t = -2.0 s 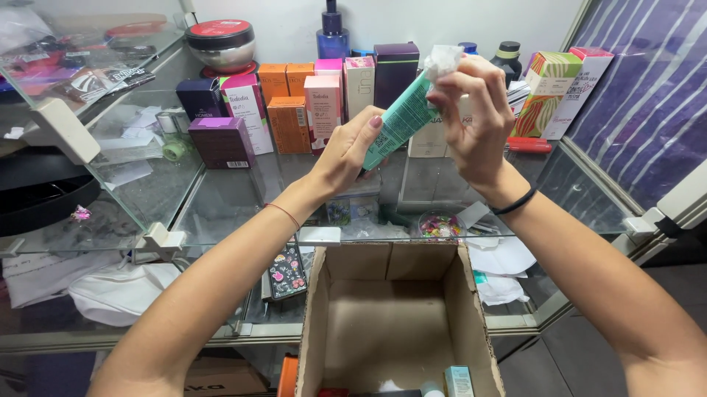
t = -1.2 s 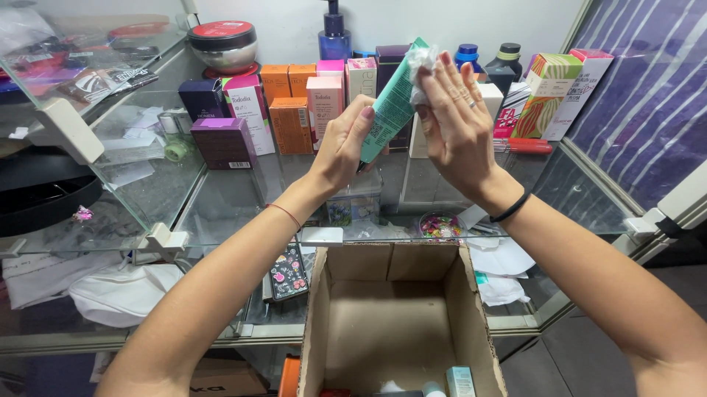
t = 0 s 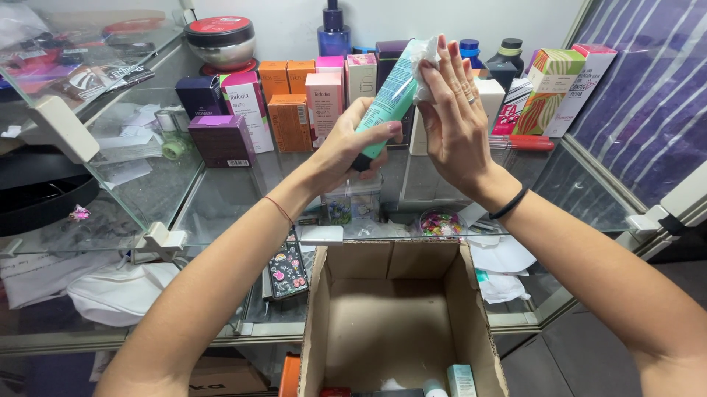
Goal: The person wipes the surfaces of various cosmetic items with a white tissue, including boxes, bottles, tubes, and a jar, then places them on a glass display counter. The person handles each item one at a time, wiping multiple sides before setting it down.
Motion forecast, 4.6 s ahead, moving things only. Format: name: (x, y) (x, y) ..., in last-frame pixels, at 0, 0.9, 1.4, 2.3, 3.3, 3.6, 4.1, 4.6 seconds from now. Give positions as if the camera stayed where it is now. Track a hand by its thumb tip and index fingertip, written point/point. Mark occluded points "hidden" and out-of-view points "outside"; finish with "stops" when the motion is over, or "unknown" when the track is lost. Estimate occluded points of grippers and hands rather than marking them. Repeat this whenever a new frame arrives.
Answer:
green FACES tube: (391, 105) (409, 109) (391, 87) (397, 90) (401, 97) (365, 78) (392, 112) (400, 109)
white tissue: (425, 64) (387, 103) (362, 129) hidden (405, 158) (419, 169) (417, 136) (423, 129)
left hand: (399, 127)/(393, 109) (378, 107)/(401, 125) (364, 85)/(394, 96) (382, 114)/(371, 71) (403, 125)/(383, 81) (376, 100)/(349, 59) (400, 125)/(382, 84) (399, 148)/(384, 121)
right hand: (423, 100)/(426, 65) (390, 141)/(380, 108) (369, 157)/(359, 138) (389, 137)/(381, 130) (406, 128)/(373, 144) (397, 136)/(406, 177) (396, 110)/(399, 89) (405, 103)/(410, 84)

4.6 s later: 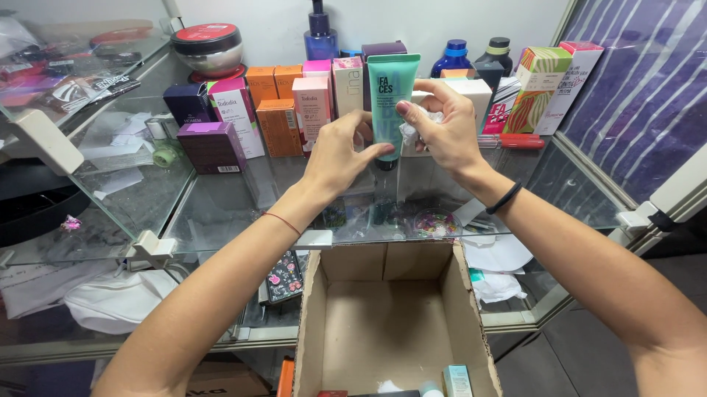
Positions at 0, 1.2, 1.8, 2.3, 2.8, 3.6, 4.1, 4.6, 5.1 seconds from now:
white tissue: (415, 128) hidden hidden hidden (385, 387) (437, 151) (372, 112) (366, 129) (362, 129)
round blue jar: hidden hidden hidden hidden hidden (382, 147) (361, 140) (351, 128) (343, 114)
left hand: (393, 148)/(377, 121) (371, 114)/(356, 154) (373, 113)/(358, 152) (375, 115)/(360, 153) (376, 116)/(359, 161) (369, 119)/(399, 135) (387, 174)/(372, 118) (379, 159)/(353, 105) (364, 131)/(349, 86)

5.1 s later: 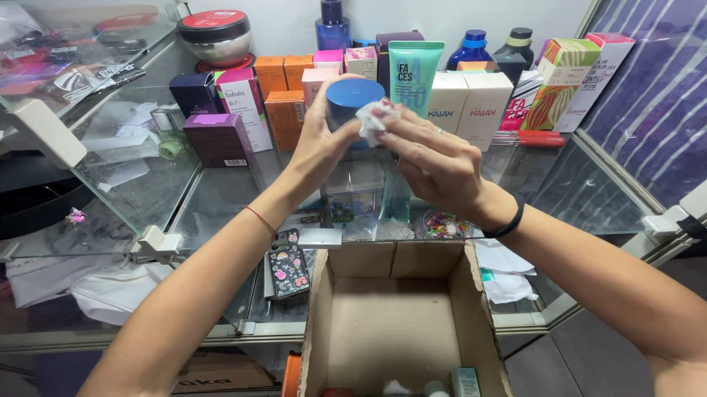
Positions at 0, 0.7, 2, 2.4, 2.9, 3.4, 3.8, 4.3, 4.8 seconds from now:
white tissue: (373, 120) (387, 73) (421, 141) (376, 209) (404, 210) (402, 210) (402, 209) (427, 220) hidden
round blue jar: (353, 105) hidden (411, 135) (367, 98) (361, 136) (370, 145) stops
left hand: (375, 123)/(359, 75) (388, 141)/(375, 82) (408, 176)/(380, 103) (377, 130)/(331, 61) (384, 156)/(363, 99) (388, 165)/(366, 115) (391, 163)/(365, 118) (394, 163)/(367, 121) (398, 165)/(363, 117)
right hand: (391, 151)/(372, 138) (413, 132)/(394, 81) (400, 122)/(377, 132) (371, 191)/(361, 214) (400, 192)/(393, 204) (399, 192)/(392, 203) (399, 192)/(393, 201) (412, 234)/(441, 228) (455, 376)/(459, 377)

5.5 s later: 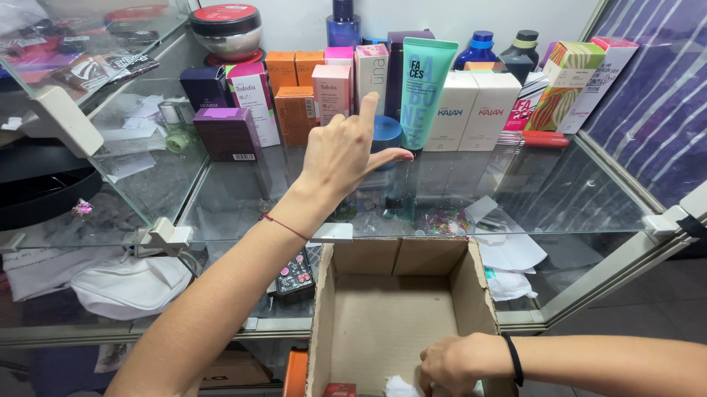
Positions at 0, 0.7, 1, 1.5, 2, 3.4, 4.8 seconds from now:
white tissue: hidden hidden (467, 283) (404, 154) (412, 125) (360, 65) (398, 35)
white tube with pale blue cap: hidden (449, 384) (450, 318) (384, 85) (379, 84) (357, 65) (365, 93)
left hand: (412, 158)/(369, 99) (412, 151)/(368, 95) (396, 121)/(376, 103) (394, 127)/(395, 107) (352, 101)/(374, 84) (333, 81)/(357, 85) (369, 96)/(386, 85)
right hand: (444, 394)/outside (473, 391)/(445, 386) (476, 327)/(438, 302) (381, 121)/(374, 107) (392, 107)/(390, 82) (386, 105)/(353, 91) (412, 94)/(396, 64)

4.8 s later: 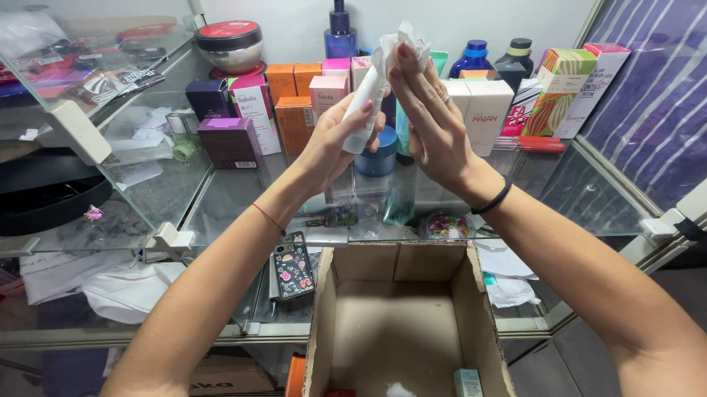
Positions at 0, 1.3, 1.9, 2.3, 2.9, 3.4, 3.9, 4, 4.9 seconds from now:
white tissue: (398, 46) (340, 124) (372, 96) (379, 93) (377, 99) (374, 108) stops
white tube with pale blue cap: (367, 101) (349, 79) (306, 62) (301, 109) (295, 132) stops
left hand: (371, 105)/(387, 94) (329, 78)/(370, 83) (290, 65)/(314, 55) (329, 131)/(288, 113) (327, 151)/(273, 129) (330, 151)/(272, 124) (451, 362)/(434, 363) (403, 368)/(417, 375) (441, 373)/(441, 375)
right hand: (412, 102)/(396, 74) (368, 143)/(342, 142) (386, 117)/(371, 110) (389, 115)/(380, 110) (387, 122)/(378, 120) (387, 125)/(376, 125) (389, 124)/(377, 126) (388, 123)/(377, 126) (389, 117)/(378, 122)

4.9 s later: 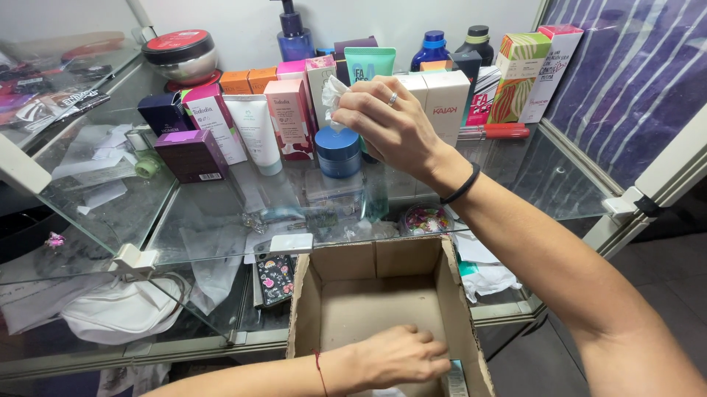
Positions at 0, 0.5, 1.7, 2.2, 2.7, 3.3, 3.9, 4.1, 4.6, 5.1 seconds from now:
white tissue: (333, 99) (335, 98) (397, 104) (387, 110) (391, 108) (384, 66) (357, 58) (351, 62) (352, 50) (313, 90)
small light blue carton: (455, 378) (456, 368) (353, 107) (329, 108) (332, 105) (302, 84) (299, 85) (299, 85) (332, 100) (326, 70)
left hand: (431, 361)/(432, 362) outside/(445, 395) (363, 122)/(346, 91) (349, 126)/(328, 85) (352, 126)/(329, 88) (319, 95)/(296, 66) (313, 91)/(265, 58) (306, 86)/(285, 73) (340, 107)/(337, 73) (300, 86)/(310, 59)
right hand: (347, 110)/(338, 116) (348, 109)/(338, 115) (399, 80)/(375, 73) (349, 109)/(353, 84) (355, 101)/(356, 86) (405, 75)/(393, 56) (376, 73)/(368, 72) (369, 81)/(362, 78) (367, 80)/(357, 69) (336, 120)/(313, 110)

